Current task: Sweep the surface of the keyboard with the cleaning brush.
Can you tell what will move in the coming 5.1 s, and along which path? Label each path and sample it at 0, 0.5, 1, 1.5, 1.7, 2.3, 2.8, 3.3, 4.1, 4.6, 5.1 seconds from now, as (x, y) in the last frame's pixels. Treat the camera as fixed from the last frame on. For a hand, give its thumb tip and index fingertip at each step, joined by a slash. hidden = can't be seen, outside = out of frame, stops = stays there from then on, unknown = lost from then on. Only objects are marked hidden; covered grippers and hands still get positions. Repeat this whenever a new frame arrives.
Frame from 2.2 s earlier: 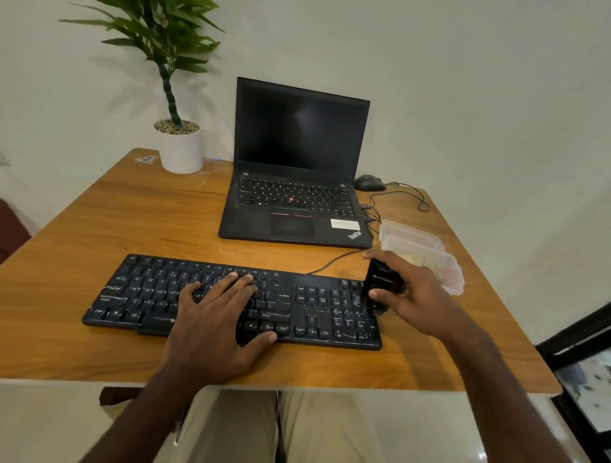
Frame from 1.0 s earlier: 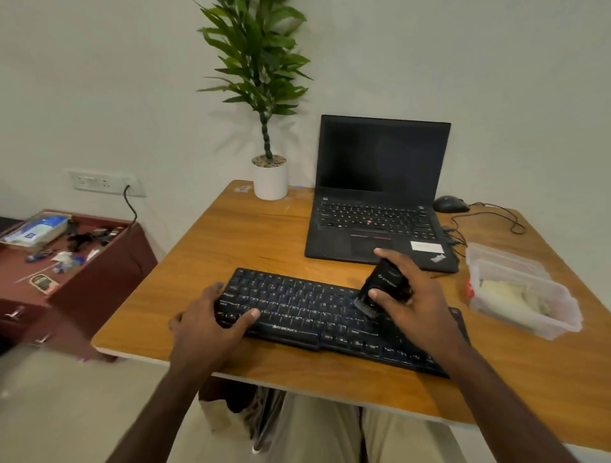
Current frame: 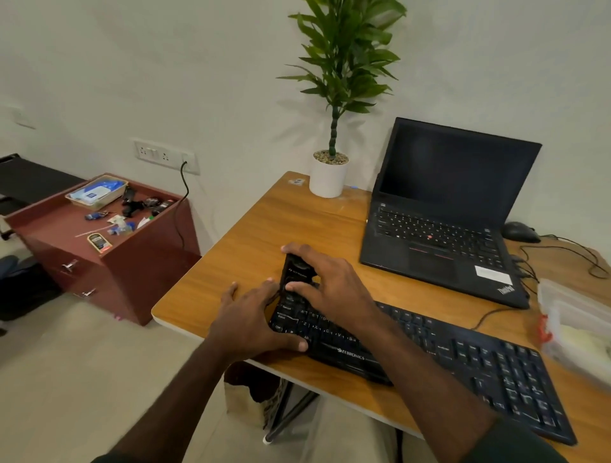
black cleaning brush: (296, 278) (296, 285) (328, 290) (339, 296) (346, 283) (339, 290) (345, 296) (322, 287) (396, 312) stops
right hand: (288, 283)/(283, 246) (286, 293)/(274, 256) (319, 297)/(304, 261) (332, 301)/(313, 265) (335, 291)/(321, 251) (328, 299)/(320, 260) (338, 309)/(323, 272) (312, 299)/(307, 259) (385, 320)/(368, 284) stops

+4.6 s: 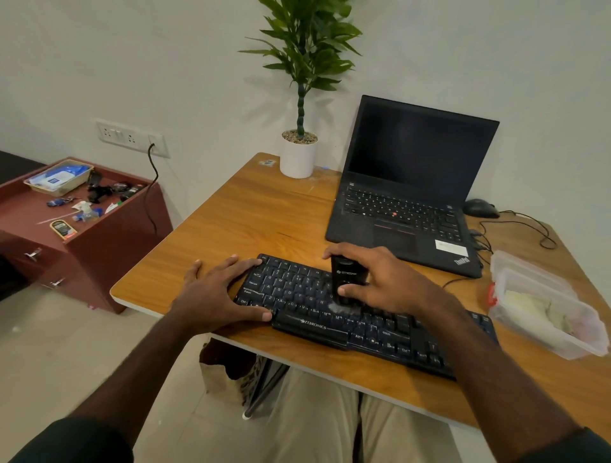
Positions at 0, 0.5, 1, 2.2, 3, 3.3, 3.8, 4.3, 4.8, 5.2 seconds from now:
black cleaning brush: (347, 280) (346, 281) (347, 278) (376, 290) (402, 296) (411, 293) (372, 271) (372, 277) (431, 287) (411, 274)
left hand: (268, 314)/(259, 255) (268, 313)/(259, 255) (269, 313)/(259, 255) (270, 312)/(261, 258) (367, 342)/(341, 279) (359, 329)/(332, 268) stops
right hand: (339, 288)/(323, 255) (337, 289)/(323, 253) (337, 287)/(332, 247) (364, 299)/(353, 259) (392, 304)/(391, 264) (402, 300)/(390, 263) (362, 280)/(365, 246) (362, 285)/(358, 252) (420, 295)/(411, 260) (401, 282)/(403, 247)

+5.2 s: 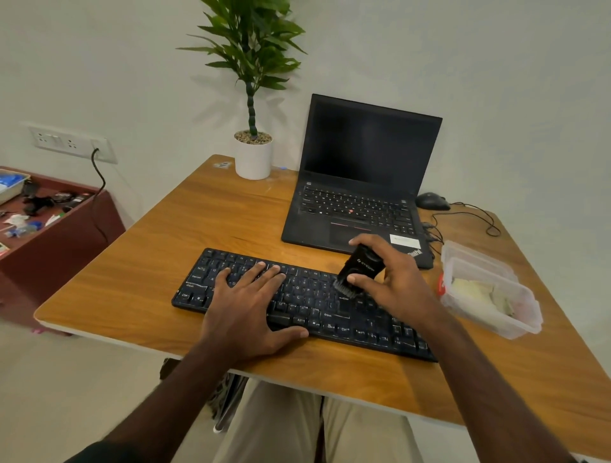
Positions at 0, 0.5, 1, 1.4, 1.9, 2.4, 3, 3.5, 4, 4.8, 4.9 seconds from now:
black cleaning brush: (359, 270) (373, 287) (386, 293) (382, 292) (404, 290) (445, 298) (436, 298) (413, 298) (396, 285) (406, 293) (426, 292)
right hand: (350, 279)/(349, 243) (366, 297)/(356, 263) (379, 302)/(363, 267) (376, 301)/(358, 263) (398, 299)/(386, 261) (436, 308)/(425, 266) (427, 307)/(428, 273) (406, 305)/(400, 274) (389, 294)/(385, 263) (401, 301)/(387, 269) (418, 301)/(402, 267)

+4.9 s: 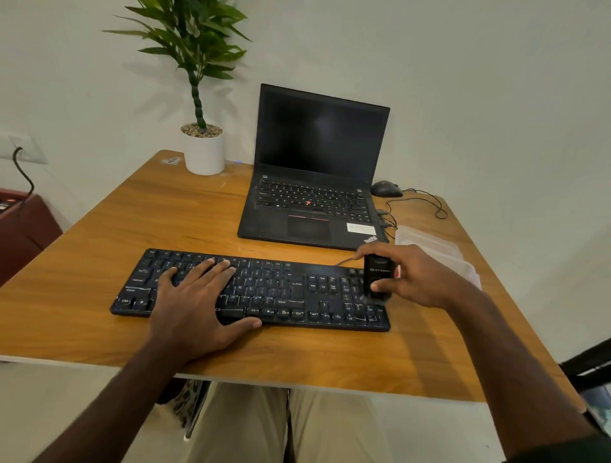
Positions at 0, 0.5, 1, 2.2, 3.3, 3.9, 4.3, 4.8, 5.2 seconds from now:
black cleaning brush: (378, 276) (347, 273) (276, 287) (139, 277) (129, 265) (126, 281) (167, 272) (160, 266) (217, 269)
left hand: (260, 316)/(230, 270) (265, 318)/(234, 267) (162, 311)/(147, 252) (156, 324)/(150, 269) (156, 321)/(151, 272) (159, 320)/(153, 274) (157, 326)/(147, 263) stops
right hand: (372, 285)/(355, 254) (337, 281)/(342, 240) (266, 297)/(286, 252) (132, 292)/(108, 258) (119, 277)/(105, 234) (117, 295)/(94, 257) (157, 285)/(136, 249) (151, 279)/(138, 241) (209, 284)/(188, 254)

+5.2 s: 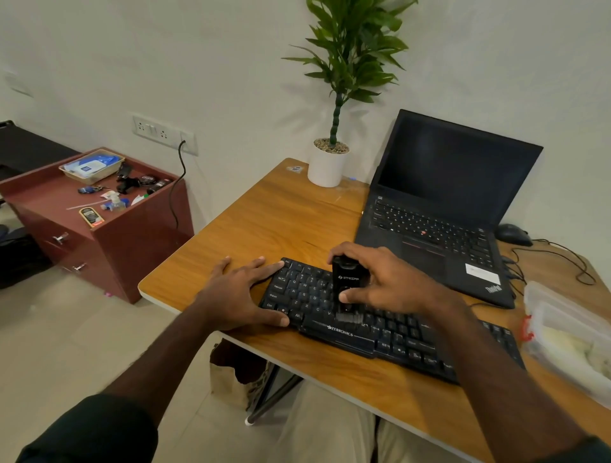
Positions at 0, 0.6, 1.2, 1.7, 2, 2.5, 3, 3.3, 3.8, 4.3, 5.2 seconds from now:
black cleaning brush: (349, 284) (369, 294) (378, 297) (335, 279) (401, 306) (432, 320) (382, 298) (430, 312) (398, 302) (384, 300) (426, 308)
left hand: (287, 320)/(280, 259) (287, 320)/(281, 258) (287, 321)/(281, 259) (287, 320)/(282, 260) (286, 320)/(281, 260) (373, 344)/(347, 282) (373, 342)/(342, 291) (373, 343)/(342, 289) stops
right hand: (339, 296)/(327, 264) (358, 305)/(347, 272) (368, 307)/(358, 273) (325, 285)/(330, 250) (391, 317)/(381, 280) (423, 330)/(454, 289) (374, 308)/(386, 274) (420, 324)/(424, 284) (389, 311)/(399, 278) (373, 307)/(383, 273) (417, 318)/(427, 284)

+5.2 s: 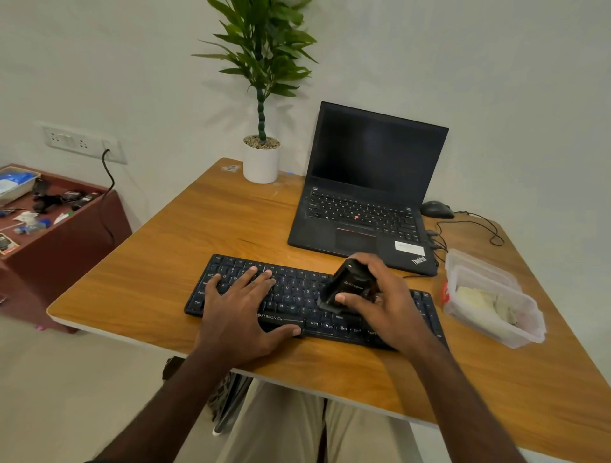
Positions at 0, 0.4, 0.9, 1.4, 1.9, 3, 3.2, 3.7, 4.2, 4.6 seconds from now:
black cleaning brush: (347, 285) (363, 295) (333, 293) (357, 291) (354, 295) (382, 294) (397, 302) (382, 298) (392, 290) (458, 293)
left hand: (301, 325)/(274, 278) (302, 325)/(273, 281) (302, 326)/(274, 280) (301, 325)/(273, 277) (301, 325)/(274, 278) (301, 324)/(272, 281) (301, 324)/(272, 280) (302, 324)/(273, 278) (300, 322)/(273, 274) (327, 328)/(297, 285)
right hand: (339, 296)/(345, 263) (354, 305)/(352, 271) (328, 302)/(321, 263) (351, 303)/(343, 263) (346, 306)/(341, 267) (373, 305)/(379, 269) (389, 312)/(391, 275) (373, 307)/(379, 270) (383, 300)/(394, 267) (447, 306)/(456, 272)

